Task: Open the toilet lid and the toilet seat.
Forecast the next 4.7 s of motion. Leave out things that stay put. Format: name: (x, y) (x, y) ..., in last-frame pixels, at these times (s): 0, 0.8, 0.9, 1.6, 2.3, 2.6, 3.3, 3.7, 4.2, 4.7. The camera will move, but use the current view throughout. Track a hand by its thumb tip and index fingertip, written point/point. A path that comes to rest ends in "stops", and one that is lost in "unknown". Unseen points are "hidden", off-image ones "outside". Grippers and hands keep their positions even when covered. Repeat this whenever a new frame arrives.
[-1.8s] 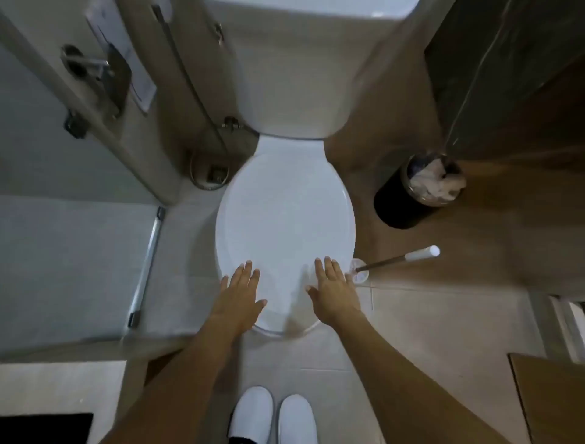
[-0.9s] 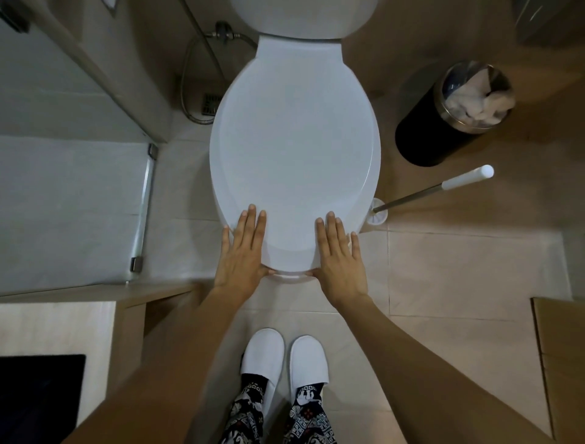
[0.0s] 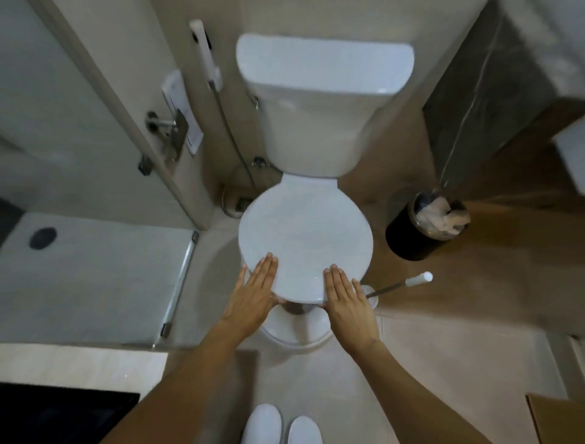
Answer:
white toilet lid: (305, 240) (317, 149) (318, 141) (321, 135) (319, 140) stops
white toilet seat: (296, 328) (296, 328) (296, 328) (296, 328) (296, 328) (296, 328) (296, 328) (297, 274) (298, 270) (298, 268)
left hand: (279, 299)/(267, 271) (299, 88)/(289, 65) (302, 76)/(292, 51) (308, 51)/(296, 25) (309, 167)/(293, 139) (290, 259)/(278, 232) (280, 335)/(273, 303) (278, 335)/(273, 299) (270, 335)/(269, 302) (267, 324)/(272, 296)
right hand: (330, 321)/(332, 276) (351, 87)/(360, 70) (353, 71)/(363, 56) (354, 47)/(368, 35) (355, 173)/(366, 152) (332, 255)/(341, 234) (304, 333)/(311, 309) (306, 339)/(311, 308) (314, 341)/(315, 311) (314, 329)/(319, 303)

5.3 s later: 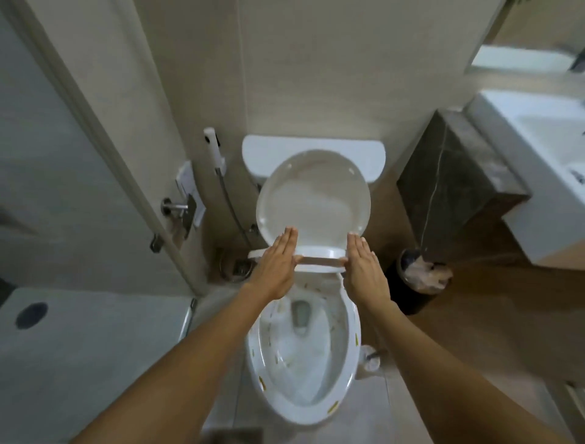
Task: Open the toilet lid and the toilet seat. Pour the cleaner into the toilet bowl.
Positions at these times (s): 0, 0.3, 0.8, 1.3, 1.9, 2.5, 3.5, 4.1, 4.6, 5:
white toilet seat: (309, 260) (312, 236) (311, 217) stops
left hand: (297, 252)/(292, 226) (306, 209)/(299, 187) (313, 169)/(301, 147) (312, 162)/(299, 140) (278, 219)/(260, 192) (124, 369)/(87, 341) outside outside outside outside
right hand: (349, 258)/(353, 230) (343, 206)/(352, 186) (341, 167)/(348, 148) (338, 166)/(348, 146) (344, 196)/(356, 174) (198, 291)/(203, 252) outside outside outside outside

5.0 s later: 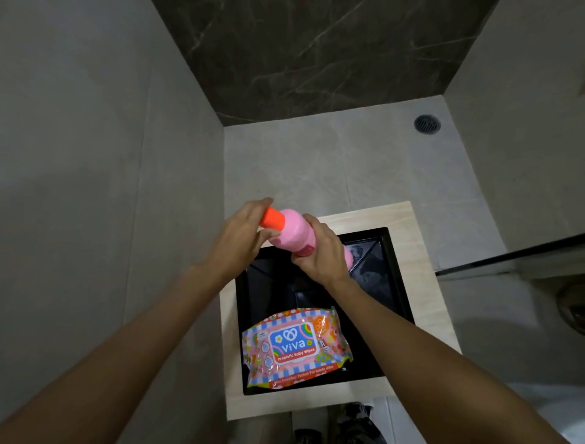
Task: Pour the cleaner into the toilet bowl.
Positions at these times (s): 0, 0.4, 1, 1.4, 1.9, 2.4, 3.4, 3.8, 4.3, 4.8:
pink cleaner bottle: (311, 241) (345, 283) (514, 441) outside outside outside outside outside outside outside
orange bottle cap: (272, 219) (302, 266) (536, 439) outside outside outside outside outside outside outside
left hand: (274, 229)/(270, 202) (307, 276)/(304, 240) (514, 431)/(520, 384) outside outside outside outside outside outside outside
right hand: (294, 257)/(304, 220) (323, 301)/(340, 248) outside/(551, 395) outside outside outside outside outside outside outside

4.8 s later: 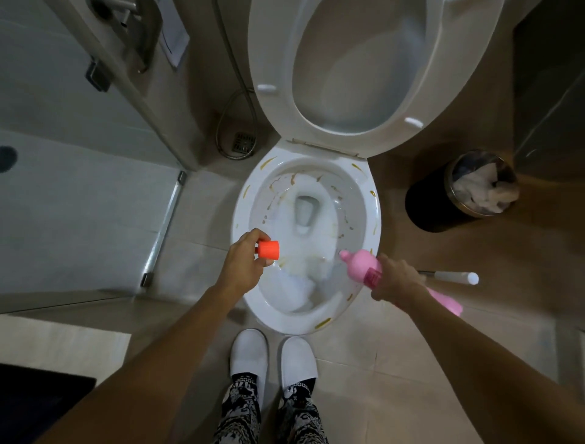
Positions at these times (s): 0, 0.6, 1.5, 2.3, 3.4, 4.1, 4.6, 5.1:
pink cleaner bottle: (388, 279) (364, 197) (315, 224) (291, 255) (169, 309) outside outside outside
orange bottle cap: (268, 250) (271, 231) (255, 177) (255, 232) (44, 353) outside outside outside
left hand: (268, 263)/(269, 244) (269, 244)/(271, 226) (256, 190)/(255, 165) (267, 235)/(256, 202) (55, 360)/(47, 317) outside outside outside
right hand: (374, 296)/(377, 265) (356, 211)/(368, 186) (291, 234)/(309, 190) (271, 277)/(292, 212) (135, 368)/(122, 278) outside outside outside

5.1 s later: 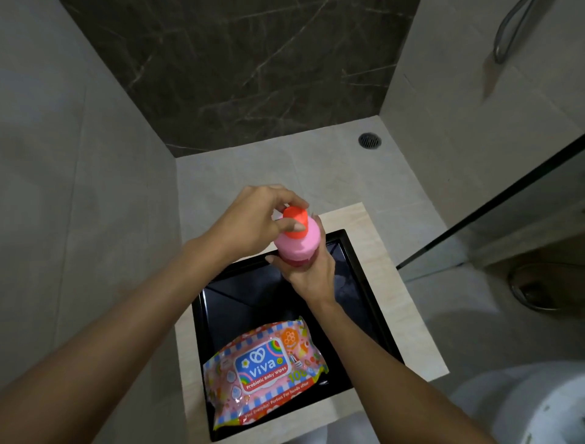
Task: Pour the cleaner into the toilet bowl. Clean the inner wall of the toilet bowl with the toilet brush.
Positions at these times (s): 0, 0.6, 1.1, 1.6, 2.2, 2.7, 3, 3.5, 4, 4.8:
pink cleaner bottle: (299, 245) (301, 258) (289, 250) (289, 250) hidden hidden hidden hidden hidden hidden
left hand: (303, 226)/(308, 204) (330, 223)/(321, 183) (366, 248)/(346, 209) outside/(577, 304) outside unknown
right hand: (267, 257)/(313, 215) (305, 274)/(331, 220) (399, 309)/(415, 268) outside outside unknown

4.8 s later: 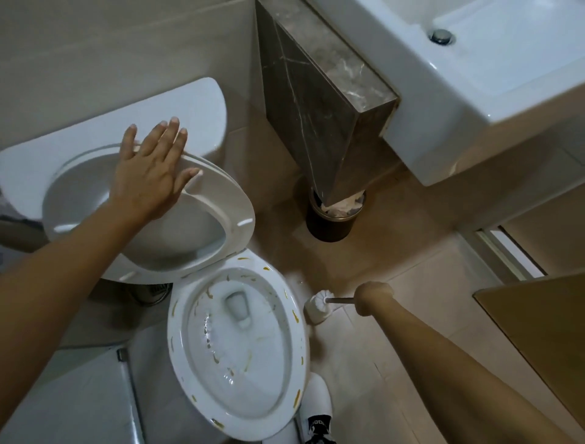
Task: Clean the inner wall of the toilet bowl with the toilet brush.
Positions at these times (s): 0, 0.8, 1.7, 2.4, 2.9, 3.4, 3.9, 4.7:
toilet brush with metal shaft and white grip: (347, 300) (293, 298) (254, 331) (245, 344) (245, 340) (244, 338) (247, 342) (244, 331)
left hand: (197, 167)/(179, 135) (133, 171)/(109, 126) (133, 171)/(103, 125) (131, 179)/(95, 131) stops
right hand: (365, 302)/(363, 301) (309, 318)/(300, 314) (248, 358)/(245, 338) (243, 372)/(241, 363) (239, 367)/(241, 358) (238, 366)/(240, 356) (243, 363)/(244, 358) (243, 353)/(245, 345)

